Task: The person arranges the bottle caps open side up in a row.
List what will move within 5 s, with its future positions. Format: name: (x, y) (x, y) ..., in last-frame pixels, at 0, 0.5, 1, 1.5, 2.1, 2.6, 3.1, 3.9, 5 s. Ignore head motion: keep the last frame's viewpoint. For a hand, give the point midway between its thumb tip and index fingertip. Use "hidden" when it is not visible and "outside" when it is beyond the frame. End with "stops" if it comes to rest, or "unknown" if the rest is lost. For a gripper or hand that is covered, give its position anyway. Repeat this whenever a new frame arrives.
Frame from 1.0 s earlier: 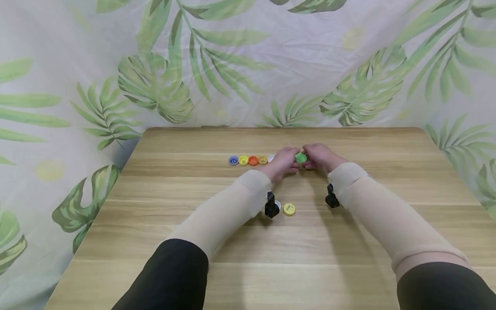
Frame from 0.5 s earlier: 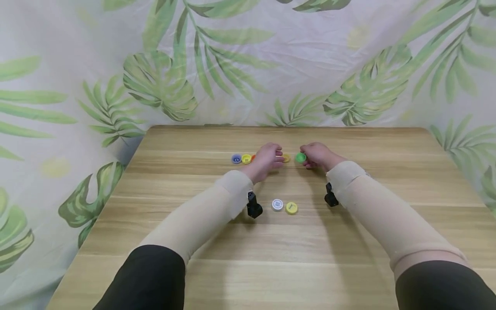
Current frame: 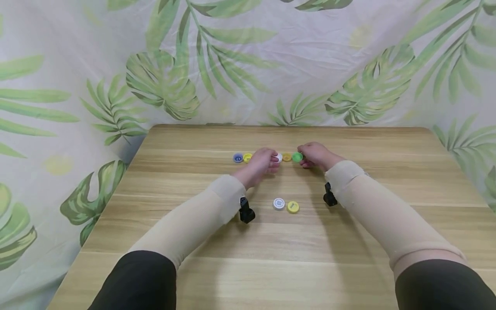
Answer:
white bottle cap with printed top: (279, 203) (279, 203) (279, 202) (285, 178) (285, 175) (286, 156) (289, 147) (299, 144) (315, 157)
left hand: (267, 154) (263, 173) (270, 197) (271, 177) (275, 175) (274, 151) (274, 142) (284, 136) (306, 147)
right hand: (288, 150) (294, 153) (294, 161) (284, 173) (277, 175) (278, 154) (283, 142) (292, 137) (303, 152)

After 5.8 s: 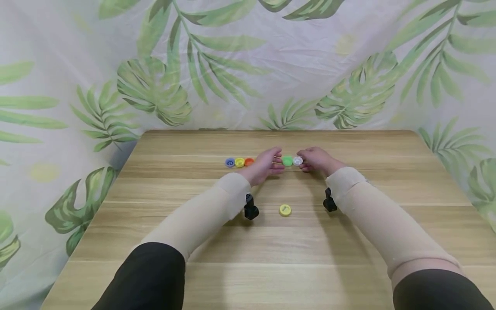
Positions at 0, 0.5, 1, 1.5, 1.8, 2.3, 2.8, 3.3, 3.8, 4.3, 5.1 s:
yellow bottle cap with printed top: (285, 210) (285, 210) (285, 210) (286, 207) (287, 202) (288, 184) (290, 166) (289, 163) (296, 158) (304, 153) (316, 162)
left hand: (272, 152) (264, 178) (269, 203) (274, 204) (275, 199) (276, 183) (278, 164) (276, 160) (282, 156) (291, 152) (306, 157)
right hand: (288, 155) (291, 167) (285, 197) (279, 209) (279, 203) (281, 185) (283, 166) (283, 160) (290, 156) (299, 149) (307, 158)

